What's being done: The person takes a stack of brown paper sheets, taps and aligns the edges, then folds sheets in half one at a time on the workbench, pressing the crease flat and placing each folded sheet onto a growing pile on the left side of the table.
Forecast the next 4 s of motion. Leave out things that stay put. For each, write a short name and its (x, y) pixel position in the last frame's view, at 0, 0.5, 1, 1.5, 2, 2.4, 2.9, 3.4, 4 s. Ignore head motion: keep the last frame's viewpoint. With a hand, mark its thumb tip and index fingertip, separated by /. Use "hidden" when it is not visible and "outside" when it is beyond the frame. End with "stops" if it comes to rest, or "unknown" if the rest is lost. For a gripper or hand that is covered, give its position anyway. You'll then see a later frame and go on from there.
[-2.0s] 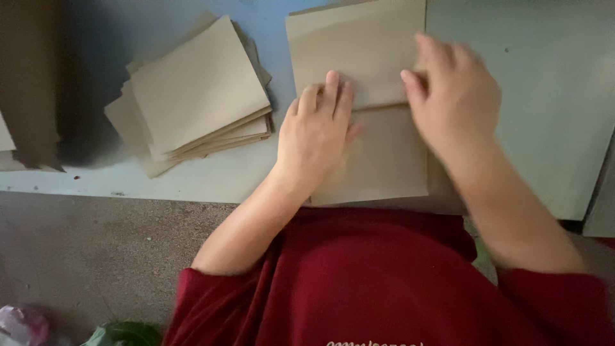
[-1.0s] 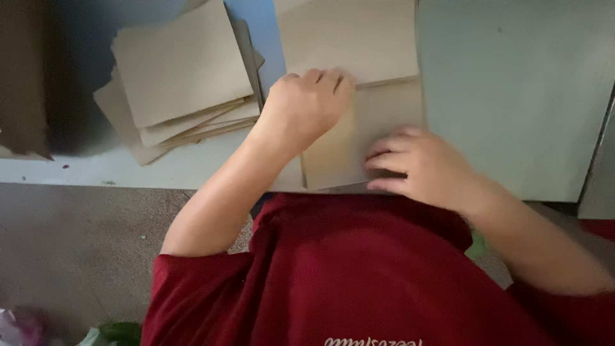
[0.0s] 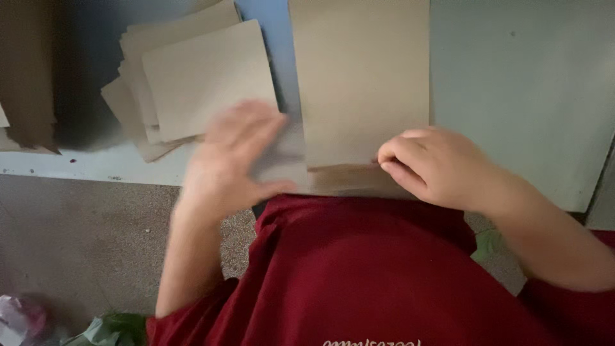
brown paper sheet: (363, 82) (369, 50) (368, 44) (364, 48) (374, 55) (374, 49) (251, 35) (193, 77) (193, 77)
brown paper sheet: hidden (364, 139) (364, 139) (364, 139) (364, 139) (364, 139) (364, 139) (368, 100) (378, 91)
left hand: (274, 162)/(273, 123) (316, 72)/(284, 17) (324, 72)/(313, 51) (315, 71)/(309, 55) (334, 114)/(315, 76) (342, 123)/(348, 104) (198, 67)/(206, 43) (319, 192)/(315, 170) (321, 116)/(308, 109)
right hand: (386, 168)/(387, 163) (410, 60)/outside (400, 52)/outside (400, 50)/outside (369, 156)/(377, 103) (425, 157)/(448, 99) (386, 198)/(388, 174) (386, 198)/(380, 179) (429, 135)/(439, 108)

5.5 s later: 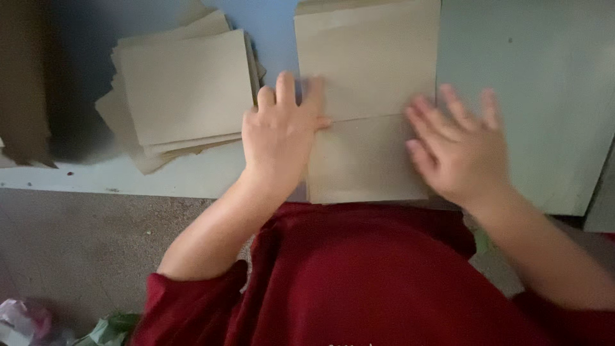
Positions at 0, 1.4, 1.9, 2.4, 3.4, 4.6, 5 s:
brown paper sheet: (369, 62) (172, 86) (172, 86) (172, 86) (172, 86) hidden hidden
brown paper sheet: (363, 161) (368, 88) (368, 58) (358, 59) (325, 71) (177, 102) (177, 102)
brown paper sheet: hidden hidden (356, 156) (356, 156) (356, 156) (368, 66) (359, 71)
left hand: (325, 120)/(314, 83) (330, 193)/(332, 155) (324, 84)/(290, 21) (339, 111)/(315, 56) (283, 101)/(288, 80) (311, 89)/(296, 70) (307, 94)/(311, 81)
right hand: (410, 140)/(412, 109) (395, 175)/(401, 166) (422, 73)/(453, 20) (382, 104)/(384, 87) (366, 201)/(360, 179) (422, 82)/(442, 37) (410, 81)/(451, 24)

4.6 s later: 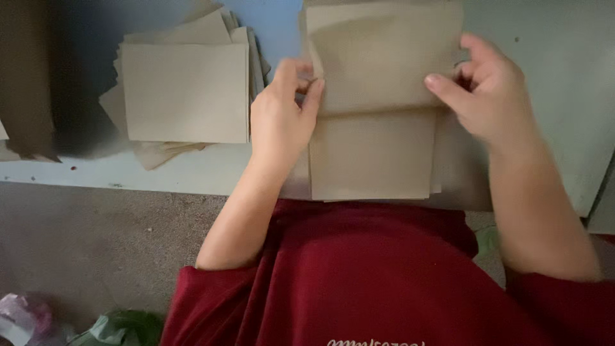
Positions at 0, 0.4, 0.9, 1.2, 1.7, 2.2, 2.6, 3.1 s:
brown paper sheet: (382, 58) (372, 63) (367, 61) (372, 59) (371, 60) (184, 80) (186, 92) (186, 92)
brown paper sheet: (372, 157) (372, 157) (372, 157) (372, 157) (372, 157) (372, 157) (375, 100) (378, 102)
left hand: (320, 83)/(306, 63) (317, 88)/(321, 74) (336, 104)/(318, 75) (340, 109)/(323, 71) (336, 114)/(347, 95) (172, 131)/(183, 120) (332, 208)/(332, 179) (337, 195)/(341, 180)
right hand: (435, 76)/(456, 30) (422, 76)/(467, 16) (418, 72)/(456, 15) (358, 149)/(362, 114) (376, 191)/(385, 160) (366, 193)/(366, 182) (372, 197)/(370, 184) (377, 202)/(374, 181)

